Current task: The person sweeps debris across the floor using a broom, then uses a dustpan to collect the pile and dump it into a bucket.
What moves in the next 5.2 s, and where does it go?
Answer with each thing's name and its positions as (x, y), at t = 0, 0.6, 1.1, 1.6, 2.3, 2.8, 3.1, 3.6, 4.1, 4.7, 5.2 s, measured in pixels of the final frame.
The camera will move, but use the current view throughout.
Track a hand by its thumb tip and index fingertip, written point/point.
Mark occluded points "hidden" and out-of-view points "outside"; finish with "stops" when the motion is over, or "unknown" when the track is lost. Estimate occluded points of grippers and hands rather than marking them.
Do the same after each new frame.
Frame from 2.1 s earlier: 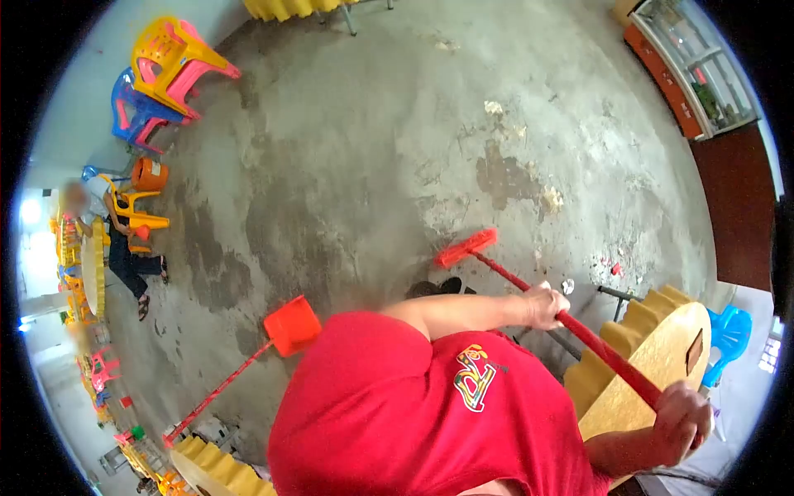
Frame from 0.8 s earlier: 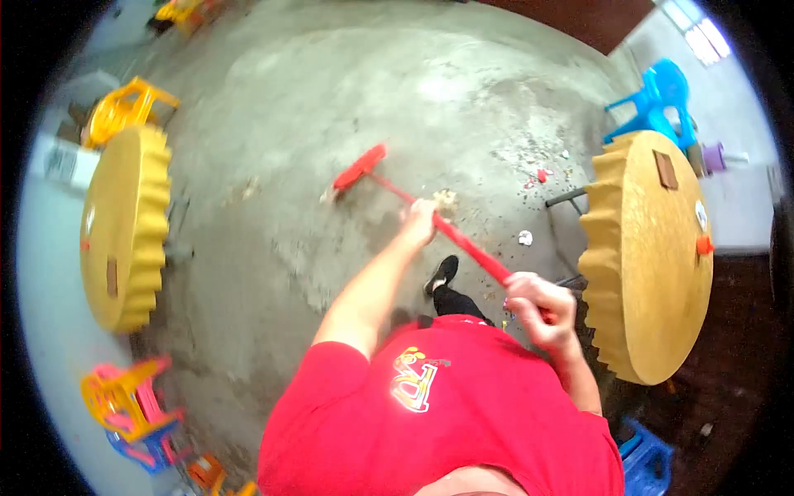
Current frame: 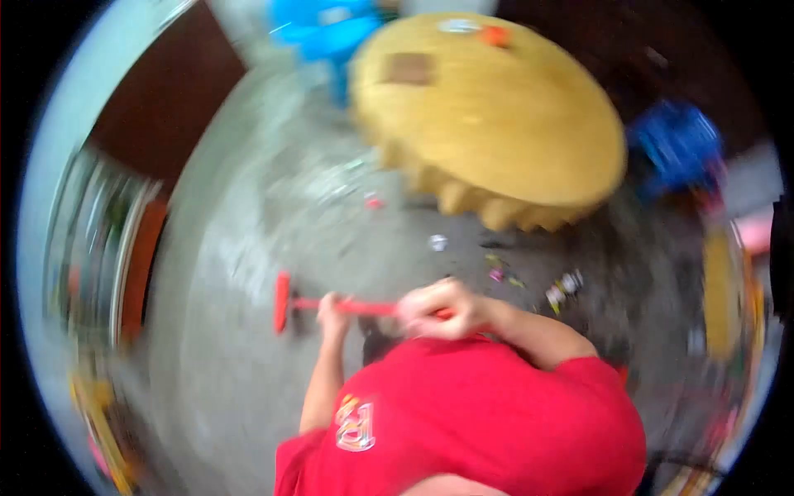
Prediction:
red broom: (351, 306) (318, 303) (386, 433) (334, 352) (260, 263) (311, 301) (246, 378) (221, 325) (270, 268) (255, 141) (274, 85)
left hand: (349, 299)/(339, 300) (364, 300)/(368, 291) (379, 377)/(384, 368) (335, 368)/(330, 363) (283, 282)/(275, 285) (300, 325)/(303, 319) (287, 363)/(294, 359) (256, 322)/(259, 315) (311, 282)/(313, 276) (271, 156)/(274, 154) (296, 120)/(300, 120)
right hand: (415, 328)/(423, 331) (335, 341)/(359, 350) outside outside unknown

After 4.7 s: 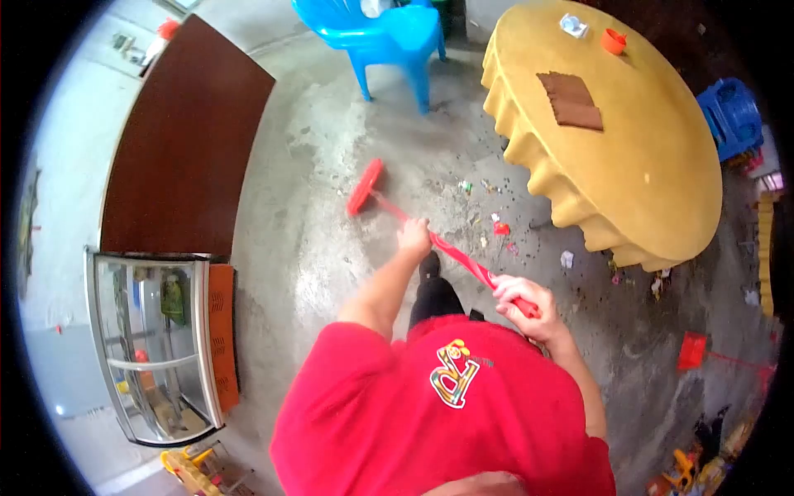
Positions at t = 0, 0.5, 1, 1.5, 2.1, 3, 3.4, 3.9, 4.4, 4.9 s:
red broom: (442, 244) (491, 172) (457, 86) (442, 32) (451, 31) (459, 90) (463, 203) (476, 232) (527, 246) (536, 329)
small red plastic scrap: (501, 228) (501, 228) (501, 228) (501, 228) (501, 228) (501, 228) (501, 228) (501, 228) (521, 231) (574, 238)
left hand: (430, 236)/(429, 230) (494, 204)/(493, 199) (462, 130)/(462, 126) (456, 64)/(459, 63) (466, 80)/(474, 83) (466, 134)/(471, 134) (464, 235)/(469, 230) (468, 250)/(463, 238) (516, 237)/(517, 228) (499, 323)/(506, 315)
right hand: (508, 308)/(511, 305) (621, 184)/(615, 205) (504, 40)/(505, 47) (436, 8)/(434, 9) outside (451, 49)/(446, 62) (434, 280)/(440, 292) (498, 313)/(492, 323) (530, 314)/(527, 310) (568, 476)/(549, 477)

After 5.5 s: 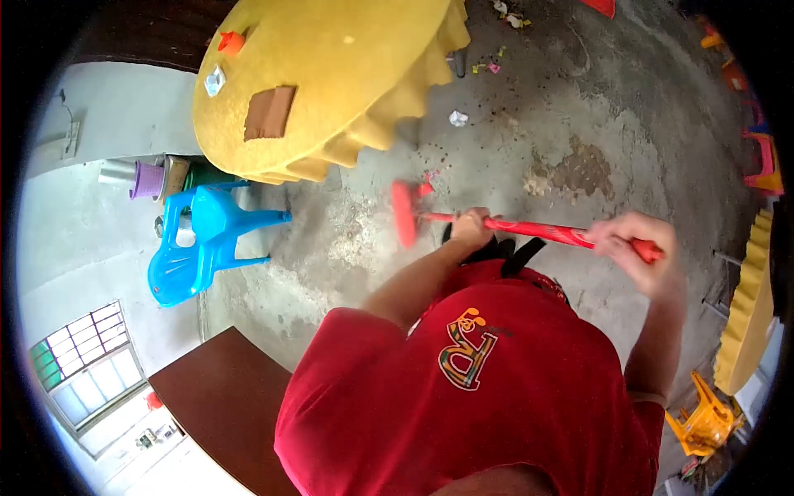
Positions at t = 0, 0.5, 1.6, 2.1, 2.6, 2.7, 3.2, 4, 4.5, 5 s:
red broom: (504, 226) (546, 162) (656, 111) (626, 49) (615, 21) (595, 42) (653, 6) (647, 8) outside (621, 30)
small red plastic scrap: (426, 188) (512, 140) (512, 140) (517, 132) (566, 90) stops
left hand: (498, 223)/(486, 224) (530, 176)/(511, 180) (625, 135)/(617, 132) (608, 76)/(601, 81) (604, 51)/(595, 50) (574, 72)/(566, 78) (642, 29)/(636, 24) (637, 32)/(631, 30) (562, 6)/(559, 4) (651, 41)/(645, 34)
right hand: (606, 245)/(603, 246) (666, 154)/(663, 160) (732, 91)/(729, 89) unknown

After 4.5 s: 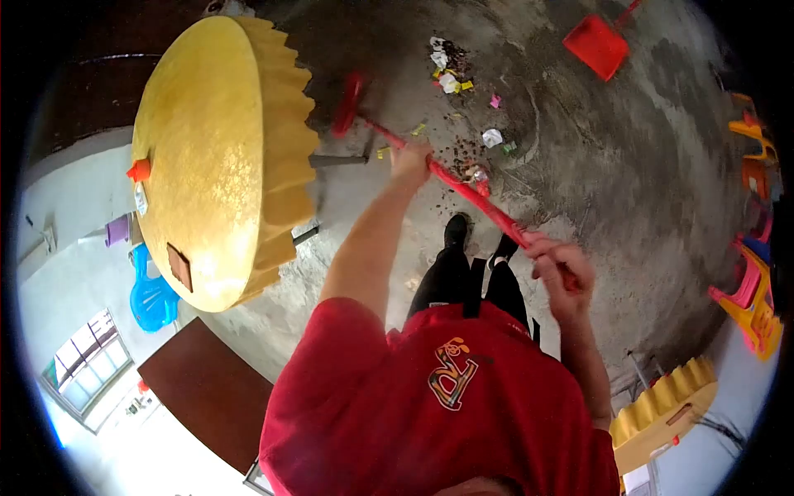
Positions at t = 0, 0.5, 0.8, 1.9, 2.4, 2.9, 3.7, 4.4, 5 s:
red broom: (447, 177) (520, 221) (526, 260) (590, 221) (635, 165) (644, 159) (626, 165) (563, 212) (513, 199)
left hand: (440, 163)/(436, 158) (558, 258)/(555, 247) (525, 264)/(517, 259) (526, 224)/(520, 221) (615, 152)/(609, 147) (612, 153)/(605, 147) (590, 168)/(576, 180) (540, 222)/(534, 230) (499, 188)/(494, 206)
right hand: (562, 261)/(558, 257) (699, 385)/(692, 371) (658, 329)/(656, 334) (698, 238)/(696, 242) (705, 176)/(691, 166) (714, 161)/(698, 148) unknown

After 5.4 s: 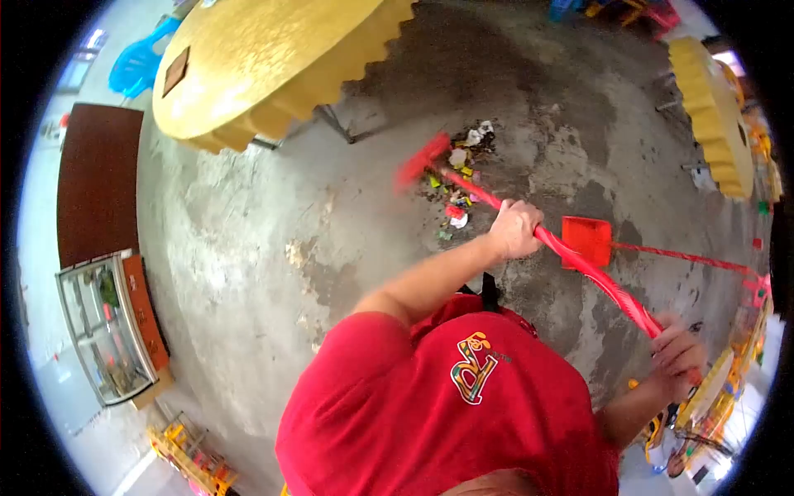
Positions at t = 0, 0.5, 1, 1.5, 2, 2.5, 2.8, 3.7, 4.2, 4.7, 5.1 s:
red broom: (543, 234) (553, 224) (558, 245) (539, 244) (526, 258) (518, 138) (571, 205) (603, 330) (673, 388) (643, 411) (580, 405)
pile of mixed litter: (465, 155) (492, 159) (469, 205) (469, 205) (469, 205) (469, 205) (469, 205) (526, 220) (468, 214) (448, 212) (448, 212)
left hand: (537, 233)/(533, 228) (542, 225)/(539, 215) (555, 250)/(546, 240) (534, 244)/(519, 236) (526, 259)/(504, 255) (521, 149)/(515, 128) (559, 225)/(567, 208) (578, 331)/(581, 319) (629, 303)/(641, 283) (707, 273)/(713, 262) (699, 277)/(700, 272)
right hand: (680, 366)/(667, 366) (605, 316)/(604, 319) (654, 382)/(644, 384) (648, 356)/(643, 357) (647, 371)/(643, 370) (547, 191)/(550, 187) (619, 288)/(621, 285) (659, 456)/(651, 457) outside/(676, 492) (650, 431)/(646, 421) (575, 414)/(572, 411)

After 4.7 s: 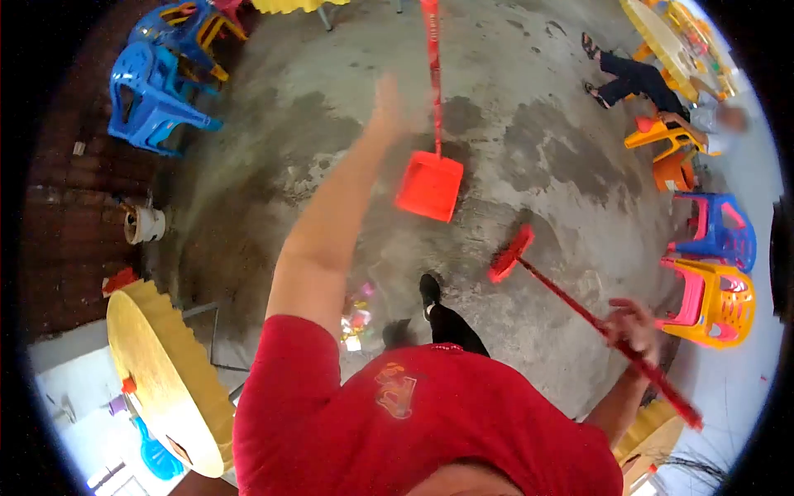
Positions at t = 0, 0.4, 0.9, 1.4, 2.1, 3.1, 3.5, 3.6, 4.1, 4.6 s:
red broom: (589, 317) (559, 332) (554, 195) (437, 252) (447, 306) (376, 243) (299, 167) (301, 183) (354, 329) (394, 339)
red long-handled dustpan: (437, 159) (438, 158) (375, 201) (301, 342) (320, 407) (335, 402) (359, 410) (368, 416) (399, 424) (359, 419)
left hand: (429, 102)/(417, 80) (458, 92)/(452, 86) (336, 237)/(331, 227) (244, 384)/(244, 390) (236, 443)/(245, 446) (243, 433)/(253, 438) (277, 464)/(285, 467) (286, 470)/(294, 474) (331, 482)/(337, 483) outside
right hand: (626, 327)/(614, 310) (563, 347)/(557, 348) (553, 199)/(554, 206) (439, 261)/(443, 261) (453, 318)/(458, 321) (379, 248)/(375, 246) (297, 175)/(300, 174) (301, 188)/(305, 188) (369, 331)/(363, 325) (405, 345)/(406, 342)

